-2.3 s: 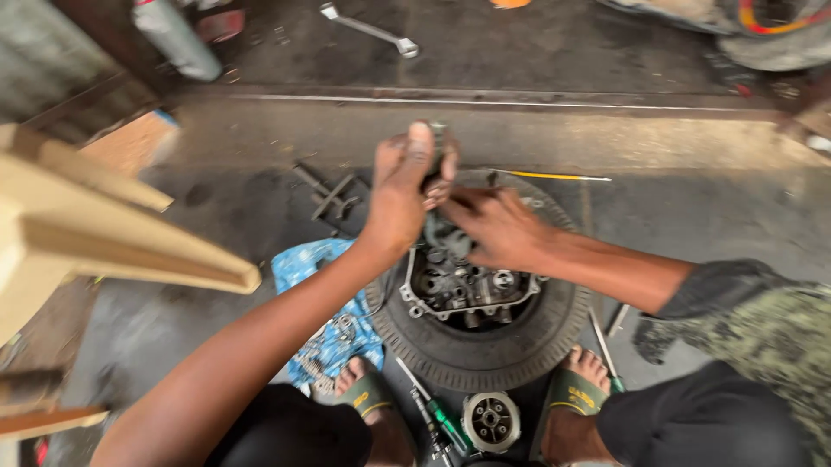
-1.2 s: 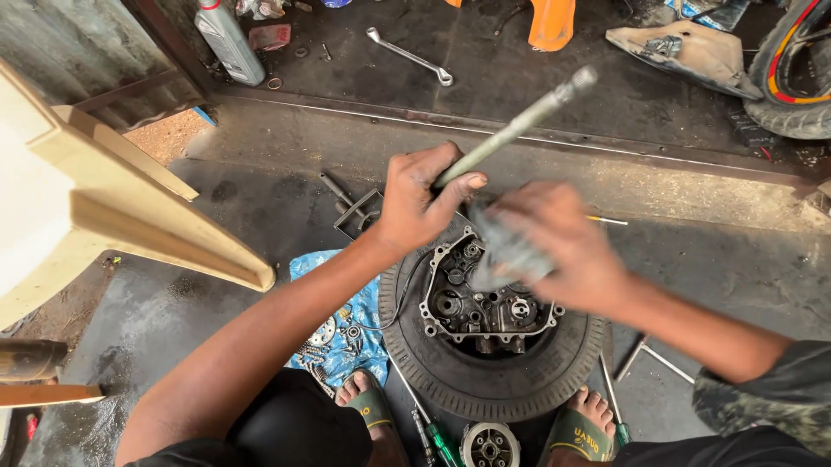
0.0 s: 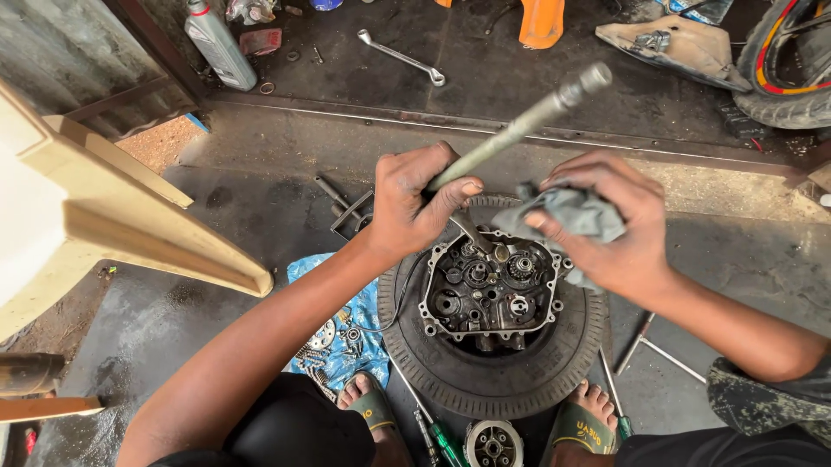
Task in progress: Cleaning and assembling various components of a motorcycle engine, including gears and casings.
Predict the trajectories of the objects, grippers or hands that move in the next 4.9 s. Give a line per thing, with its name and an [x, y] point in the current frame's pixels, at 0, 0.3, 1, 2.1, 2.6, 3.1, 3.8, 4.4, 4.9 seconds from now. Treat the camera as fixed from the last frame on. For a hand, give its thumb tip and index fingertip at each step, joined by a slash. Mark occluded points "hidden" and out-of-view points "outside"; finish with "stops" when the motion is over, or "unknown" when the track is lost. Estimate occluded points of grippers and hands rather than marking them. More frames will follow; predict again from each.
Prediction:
metal gear shift shaft with lever arm: [487, 149] [512, 161] [495, 135] [492, 158] [524, 184] [538, 225] [500, 200] [477, 208] [500, 183]
grey cleaning rag: [571, 218] [518, 260] [532, 289] [530, 345] [647, 210] [721, 141] [575, 174] [495, 188] [573, 191]
left hand: [483, 184]/[460, 187] [503, 191]/[476, 191] [506, 184]/[476, 189] [502, 186]/[469, 199] [530, 214]/[530, 207] [549, 223]/[560, 222] [505, 206]/[517, 193] [487, 194]/[492, 183] [504, 194]/[516, 169]
right hand: [538, 216]/[550, 189] [507, 250]/[499, 225] [515, 278]/[493, 256] [517, 355]/[495, 311] [577, 222]/[602, 198] [739, 84]/[774, 76] [568, 181]/[557, 150] [491, 204]/[478, 166] [545, 186]/[543, 159]

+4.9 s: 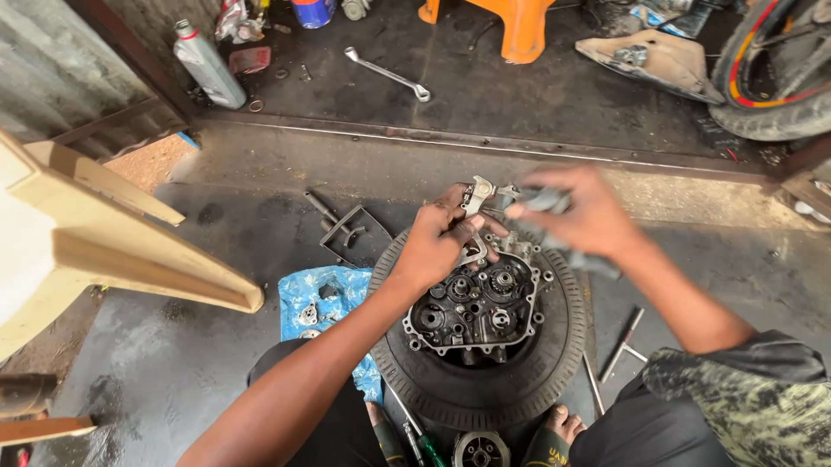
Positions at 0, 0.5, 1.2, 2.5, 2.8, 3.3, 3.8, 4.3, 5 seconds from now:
metal gear shift shaft with lever arm: [475, 208] [497, 220] [510, 232] [507, 233] [508, 236] [503, 226] [496, 217] [513, 236] [492, 235]
grey cleaning rag: [545, 214] [563, 226] [579, 220] [601, 207] [579, 209] [606, 230] [570, 245] [597, 202] [577, 246]
left hand: [479, 218]/[490, 194] [509, 259]/[498, 235] [500, 258]/[506, 242] [494, 257]/[502, 241] [498, 259]/[505, 236] [493, 249]/[503, 232] [490, 241]/[497, 229] [498, 258]/[506, 238] [479, 238]/[468, 247]
right hand: [518, 210]/[516, 184] [553, 180]/[558, 174] [543, 222]/[552, 200] [590, 174]/[607, 169] [567, 173]/[576, 178] [576, 202]/[577, 193] [550, 212]/[559, 203] [578, 186]/[584, 171] [547, 227]/[546, 219]

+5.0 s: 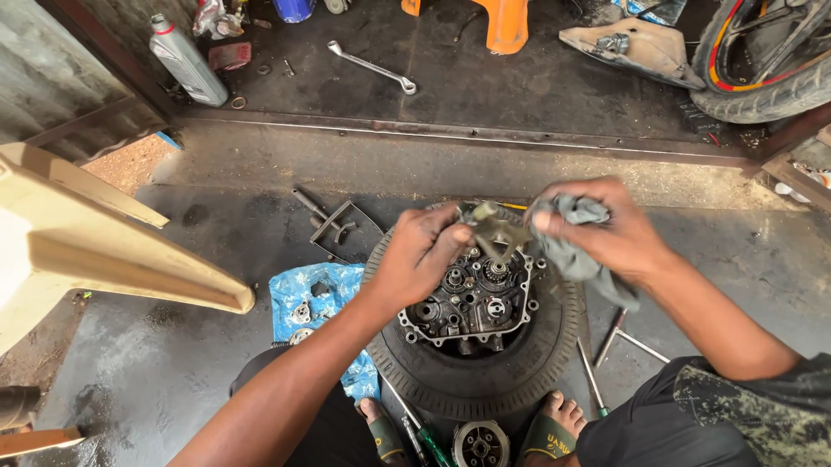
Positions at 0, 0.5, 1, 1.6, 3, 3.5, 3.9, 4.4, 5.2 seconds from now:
metal gear shift shaft with lever arm: [487, 231] [466, 249] [480, 254] [450, 257] [527, 214] [539, 243] hidden hidden [433, 171]
grey cleaning rag: [574, 240] [523, 230] [546, 256] [563, 288] [524, 128] [489, 181] [488, 180] [488, 201] [633, 144]
left hand: [474, 234]/[463, 243] [509, 252]/[486, 244] [502, 272]/[494, 252] [491, 270]/[482, 257] [450, 153]/[506, 150] [485, 153]/[470, 132] [486, 147]/[470, 146] [500, 136]/[491, 148] [379, 126]/[397, 154]
right hand: [543, 222]/[541, 214] [502, 242]/[492, 210] [523, 272]/[512, 246] [528, 262]/[530, 242] [530, 144]/[509, 121] [486, 201]/[476, 153] [493, 159]/[487, 158] [474, 230]/[480, 186] [634, 118]/[646, 103]

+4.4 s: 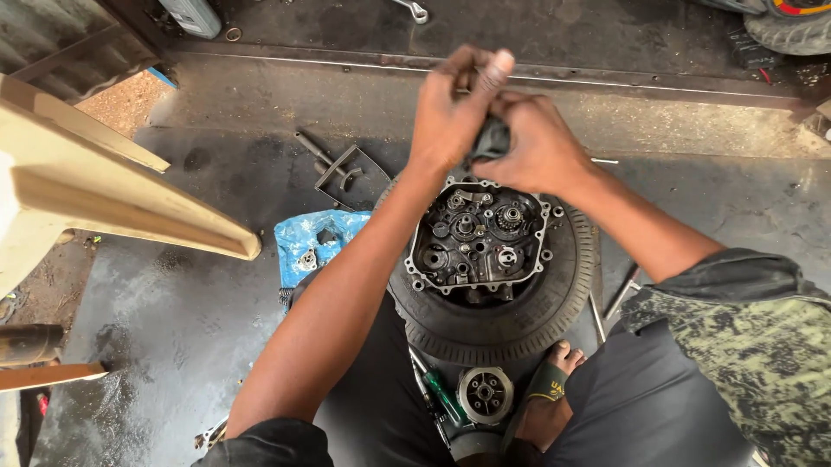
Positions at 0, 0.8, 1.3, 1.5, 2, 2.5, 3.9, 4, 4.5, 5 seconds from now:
metal gear shift shaft with lever arm: hidden [421, 96] [463, 131] [441, 160] [656, 132] [647, 181] [584, 276] [602, 282] [599, 301] [599, 301]
grey cleaning rag: [490, 136] [661, 68] [421, 96] [435, 100] [308, 63] [351, 159] [376, 234] [368, 235] [404, 241] [403, 254]
left hand: [503, 54]/[495, 72] [362, 44]/[384, 79] [393, 56]/[408, 54] [394, 60]/[412, 64] [248, 28]/[264, 50] [360, 89]/[349, 111] [413, 203]/[414, 186] [407, 201]/[410, 187] [445, 267]/[460, 262] [473, 273]/[466, 274]
right hand: [474, 170]/[482, 120] [665, 34]/[681, 15] [457, 71]/[469, 13] [449, 154]/[462, 110] [667, 92]/[640, 117] [661, 128]/[635, 151] [565, 279]/[576, 268] [583, 273]/[594, 273] [656, 243]/[656, 241] [609, 199]/[605, 160]

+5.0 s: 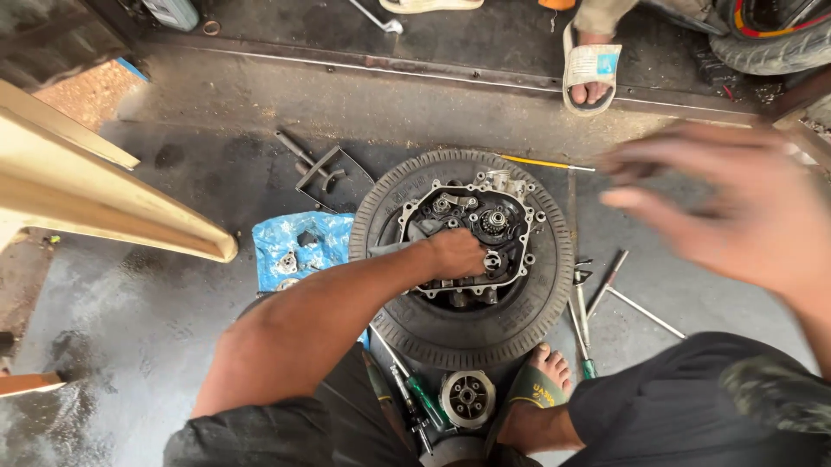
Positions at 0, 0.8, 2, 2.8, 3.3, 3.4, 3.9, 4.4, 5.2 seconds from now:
grey cleaning rag: [396, 248] [455, 186] [492, 171] [470, 169] [506, 178] [504, 182] [499, 205] [476, 200] [472, 176]
small dark metal gear: hidden [483, 170] [534, 112] [534, 118] [549, 107] [537, 113] [514, 115] [526, 126] [585, 126]
left hand: [465, 267]/[458, 268] [456, 200]/[471, 181] [447, 102]/[446, 99] [490, 88]/[496, 102] [526, 138]/[513, 121] [520, 144]/[520, 127] [499, 141]/[503, 139] [513, 144]/[514, 148] [503, 127]/[501, 114]
right hand: [618, 194]/[615, 159] [485, 180]/[480, 175] [526, 128]/[528, 123] [526, 142]/[532, 125] [540, 130]/[545, 112] [538, 129]/[542, 116] [544, 133]/[550, 101] [532, 137]/[533, 118] [564, 127]/[575, 119]

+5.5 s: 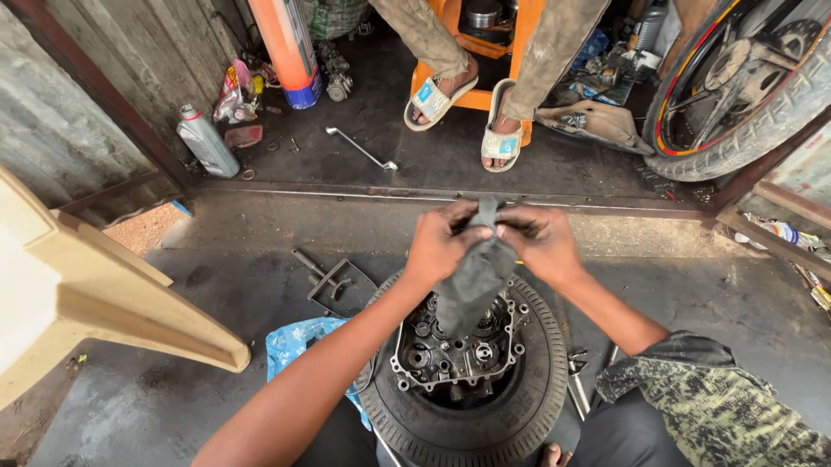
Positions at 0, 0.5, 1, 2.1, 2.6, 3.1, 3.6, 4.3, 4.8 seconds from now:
grey cleaning rag: [475, 272] [447, 275] [450, 269] [457, 273] [456, 242] [460, 248] [460, 247] [463, 256] [469, 288]
small dark metal gear: [500, 223] [491, 226] [483, 229] [487, 228] [486, 228] [486, 234] [484, 238] [480, 245] [493, 248]
left hand: [491, 234]/[488, 208] [479, 228]/[471, 222] [475, 227]/[470, 211] [472, 228]/[473, 222] [434, 195]/[453, 183] [419, 186]/[452, 177] [434, 197]/[466, 186] [450, 204]/[462, 183] [497, 247]/[475, 193]
right hand: [496, 236]/[489, 222] [465, 263]/[465, 220] [480, 241]/[485, 240] [482, 247]/[485, 221] [487, 238]/[484, 228] [489, 236]/[485, 226] [484, 249]/[486, 230] [492, 259]/[480, 237] [483, 253]/[483, 256]

